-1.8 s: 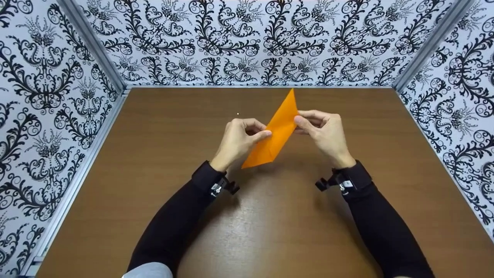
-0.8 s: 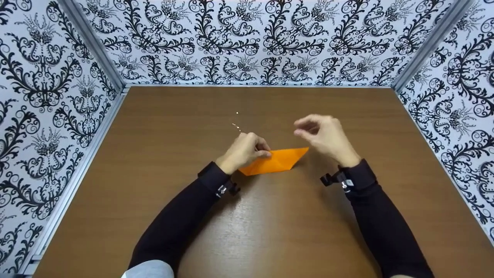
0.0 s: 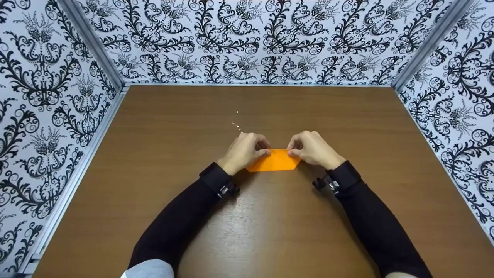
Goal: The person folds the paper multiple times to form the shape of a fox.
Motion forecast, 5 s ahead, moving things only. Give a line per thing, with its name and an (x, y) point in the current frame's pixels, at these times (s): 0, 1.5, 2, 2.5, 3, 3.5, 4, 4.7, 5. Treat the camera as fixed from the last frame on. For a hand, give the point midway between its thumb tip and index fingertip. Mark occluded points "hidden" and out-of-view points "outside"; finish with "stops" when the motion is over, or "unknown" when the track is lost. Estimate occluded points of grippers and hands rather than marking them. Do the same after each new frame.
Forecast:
left hand: (272, 152) (274, 162) (273, 162) (272, 161) (271, 161) (275, 158) stops
right hand: (289, 155) (301, 147) (297, 156) (285, 170) (281, 175) (278, 174) (277, 177) (284, 153) (279, 152)

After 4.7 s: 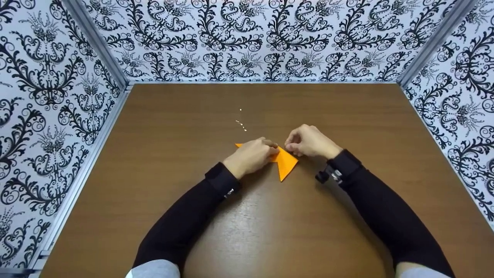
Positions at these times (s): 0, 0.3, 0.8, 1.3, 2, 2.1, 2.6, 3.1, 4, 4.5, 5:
orange origami paper: (283, 161) (283, 160) (283, 159) (283, 159) (283, 160) (283, 160) (282, 160) (282, 160) (274, 155) stops
left hand: (279, 159) (279, 158) (280, 157) (279, 158) (278, 158) (279, 158) (278, 159) (277, 160) (261, 149) (253, 150) (256, 145)
right hand: (288, 150) (283, 150) (283, 149) (288, 154) (300, 163) (300, 163) (299, 162) (286, 158) (281, 159) stops

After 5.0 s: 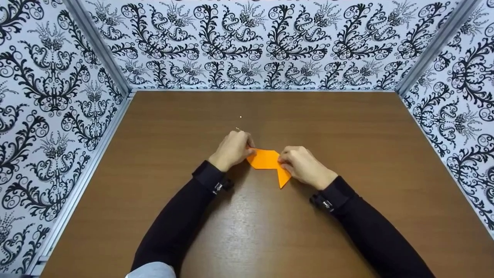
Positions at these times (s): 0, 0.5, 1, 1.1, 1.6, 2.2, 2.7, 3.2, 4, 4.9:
orange origami paper: (272, 161) (273, 162) (275, 164) (276, 164) (278, 168) (279, 170) stops
left hand: (255, 151) (262, 153) (267, 159) (269, 160) (273, 164) (275, 168) (277, 175) (273, 170) stops

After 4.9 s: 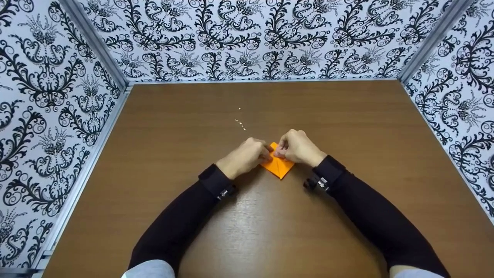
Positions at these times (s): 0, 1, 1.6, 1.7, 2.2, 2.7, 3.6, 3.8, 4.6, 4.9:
left hand: (273, 162) (273, 152) (270, 155) (270, 157) (262, 165) (255, 170) (258, 172) (258, 171) (271, 176) (270, 175)

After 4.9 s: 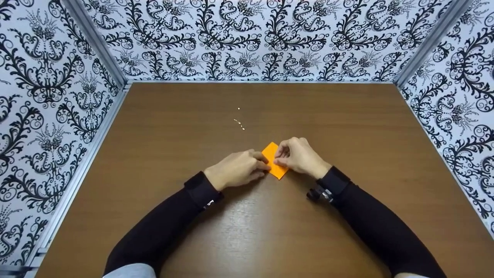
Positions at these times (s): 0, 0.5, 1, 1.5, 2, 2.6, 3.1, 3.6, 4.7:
orange origami paper: (274, 161) (273, 160) (272, 160) (272, 160) (272, 160) (271, 158) (274, 142) (273, 127) (274, 139)
left hand: (269, 175) (269, 172) (270, 150) (276, 144) (278, 144) (279, 141) (278, 127) (276, 116) (276, 151)
right hand: (277, 162) (276, 172) (277, 173) (277, 173) (277, 173) (276, 172) (282, 158) (289, 150) (301, 143)

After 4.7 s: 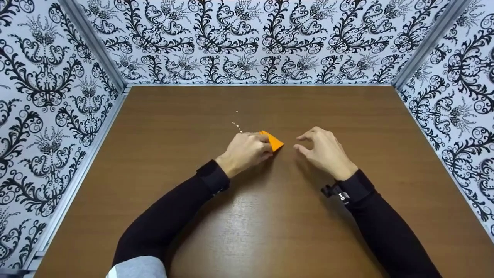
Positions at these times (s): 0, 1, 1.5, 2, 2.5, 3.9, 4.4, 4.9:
orange origami paper: (271, 141) (272, 147) (272, 149) stops
left hand: (273, 154) (270, 169) (270, 167) (262, 158) (261, 154) (260, 155) (256, 153) (253, 152)
right hand: (299, 146) (295, 149) (294, 150) (283, 154) (277, 158) (281, 156) (289, 151) (290, 149)

